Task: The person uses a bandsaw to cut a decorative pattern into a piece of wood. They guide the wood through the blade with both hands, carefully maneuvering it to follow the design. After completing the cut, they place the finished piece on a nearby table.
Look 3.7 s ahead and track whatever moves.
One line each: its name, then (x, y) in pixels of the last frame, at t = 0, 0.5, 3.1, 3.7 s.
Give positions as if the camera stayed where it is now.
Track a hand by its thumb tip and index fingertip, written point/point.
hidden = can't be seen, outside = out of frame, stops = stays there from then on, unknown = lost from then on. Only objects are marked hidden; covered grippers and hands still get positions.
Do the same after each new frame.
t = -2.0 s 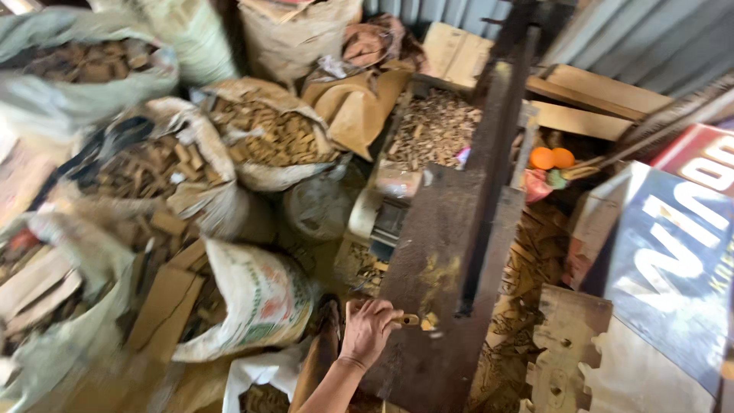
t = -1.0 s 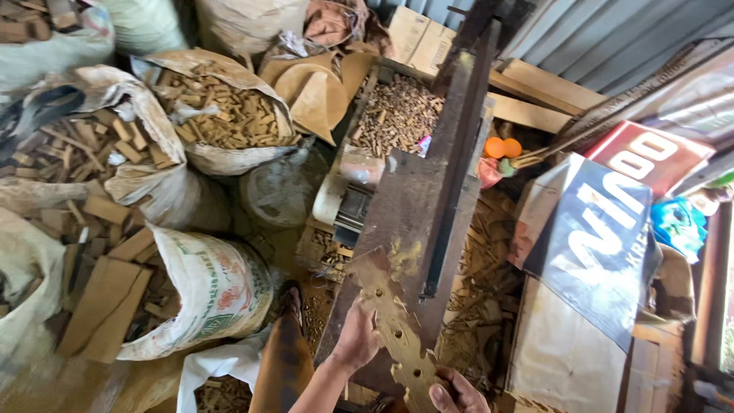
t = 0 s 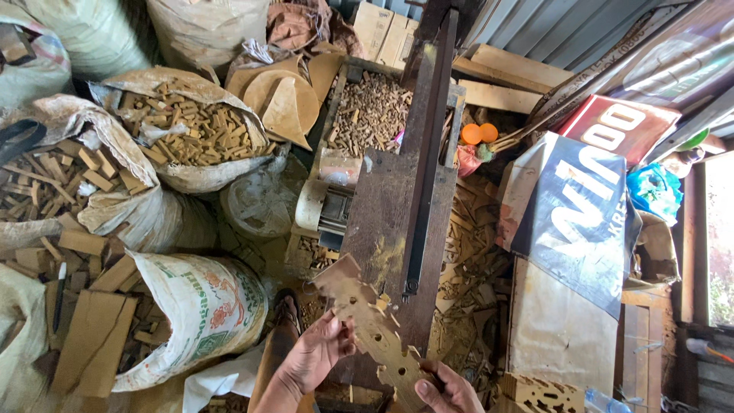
decorative wooden strip with holes: (375, 334) (394, 322) (417, 235) (385, 311)
left hand: (345, 335)/(349, 312) (387, 321)/(387, 331) (494, 268)/(464, 267) (363, 335)/(354, 314)
right hand: (419, 383)/(415, 372) (429, 370)/(423, 360) unknown

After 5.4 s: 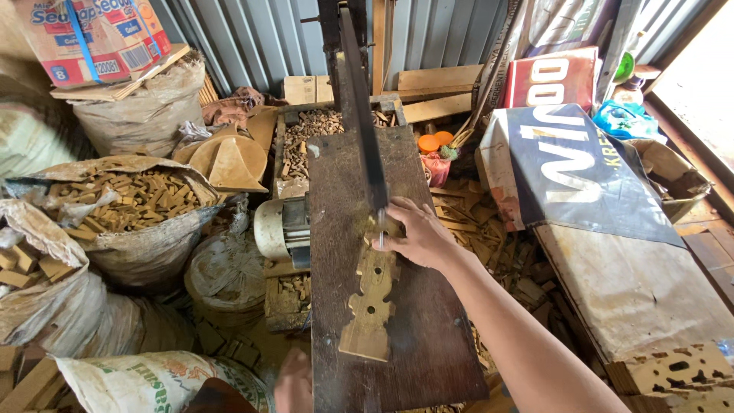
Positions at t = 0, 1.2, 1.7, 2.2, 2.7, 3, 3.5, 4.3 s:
decorative wooden strip with holes: (374, 289) (375, 287) (376, 281) (379, 281) (380, 278) (379, 276) stops
left hand: (299, 359)/(284, 349) (368, 356)/(367, 335) (381, 354)/(375, 332) (392, 358)/(389, 335) (405, 351)/(395, 325) (409, 348)/(398, 327) (425, 341)/(404, 323) (419, 344)/(410, 327)
right hand: (367, 246)/(378, 210) (373, 246)/(374, 223) (364, 246)/(363, 209) (363, 251)/(360, 204) (360, 250)/(367, 186) (359, 249)/(363, 200) (354, 248)/(350, 208) (409, 316)/(406, 298)

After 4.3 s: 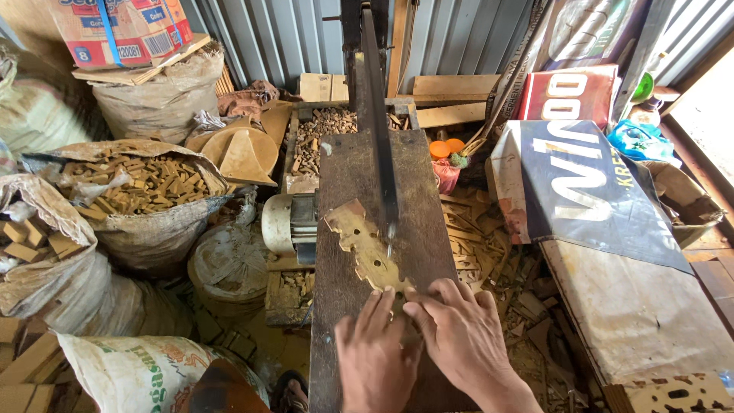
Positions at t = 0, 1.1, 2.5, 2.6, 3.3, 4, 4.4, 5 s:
decorative wooden strip with holes: (382, 271) (374, 271) (364, 287) (366, 286) (372, 293) (379, 293) (381, 291) (384, 289)
left hand: (418, 345)/(410, 327) (293, 282)/(326, 261) (312, 336)/(324, 318) (315, 341)/(325, 321) (350, 371)/(352, 344) (386, 379)/(376, 353) (398, 375)/(386, 353) (411, 372)/(397, 350)
right hand: (410, 316)/(408, 299) (425, 318)/(414, 278) (415, 263)/(400, 251) (414, 262)/(399, 250) (403, 249)/(390, 243) (392, 240)/(380, 237) (387, 240)/(375, 242) (379, 240)/(366, 237)

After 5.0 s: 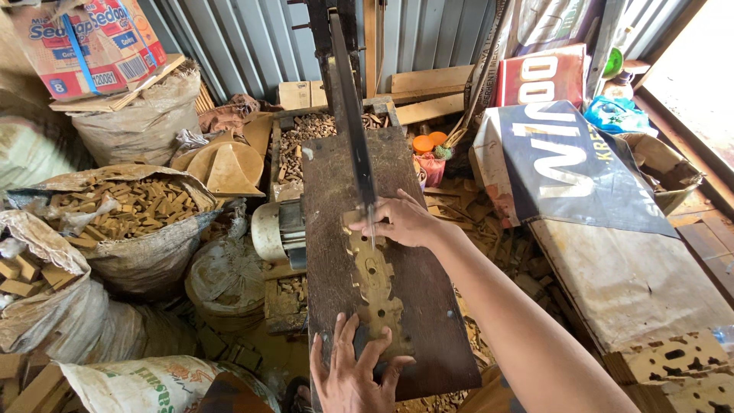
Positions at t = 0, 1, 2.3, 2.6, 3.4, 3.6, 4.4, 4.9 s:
decorative wooden strip with holes: (375, 285) (376, 280) (374, 268) (371, 268) (366, 270) (366, 265) (364, 266) (360, 270)
left hand: (409, 361)/(393, 341) (410, 354)/(393, 338) (406, 341)/(392, 325) (408, 339)/(392, 322) (423, 335)/(395, 322) (406, 332)/(396, 323) (296, 281)/(323, 245) (279, 292)/(314, 266)
right hand: (366, 238)/(353, 237) (365, 232)/(353, 235) (361, 233)/(353, 228) (361, 230)/(351, 223) (386, 275)/(394, 282) (401, 308)/(392, 296) (407, 323)/(401, 281) (420, 308)/(401, 274)

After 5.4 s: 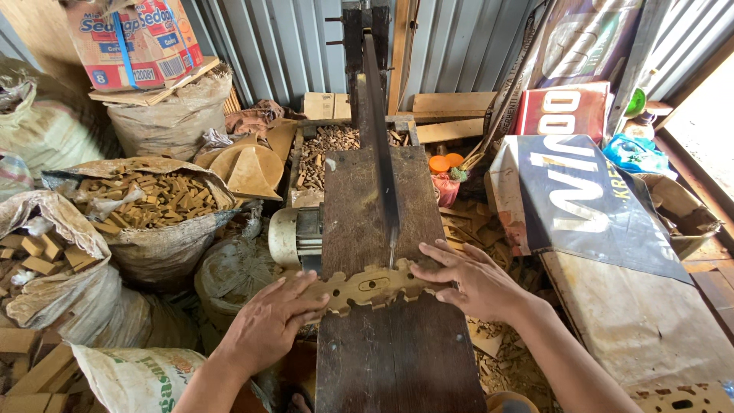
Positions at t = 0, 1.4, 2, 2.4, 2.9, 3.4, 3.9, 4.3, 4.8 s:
decorative wooden strip with holes: (367, 288) (376, 301) (382, 300) (386, 301) stops
left hand: (306, 319)/(329, 301) (363, 382)/(358, 358) (390, 384)/(383, 364) (403, 381)/(390, 365) (405, 378)/(398, 360) (406, 374)/(398, 357) (409, 370)/(398, 353) (409, 366)/(398, 350) (403, 368)/(397, 356)
right hand: (438, 301)/(409, 275) (403, 256)/(395, 253) (393, 250)/(383, 247) (387, 249)/(377, 247) (384, 246)/(376, 244) (384, 242)/(376, 243) stops

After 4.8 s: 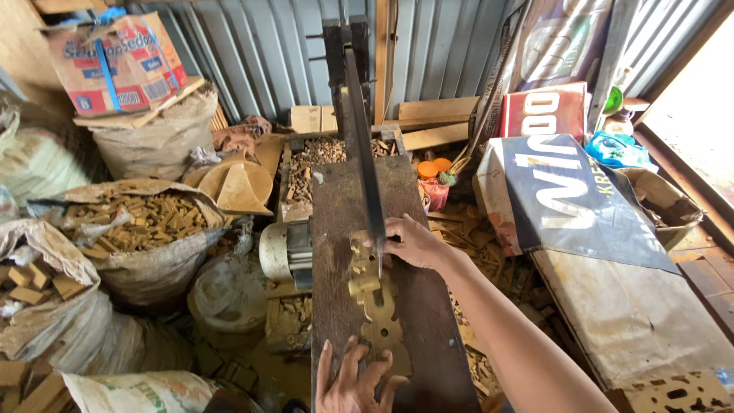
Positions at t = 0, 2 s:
oval wooden cutout plug: (366, 286) (363, 254)
left hand: (398, 379)/(391, 367) (331, 392)/(328, 391)

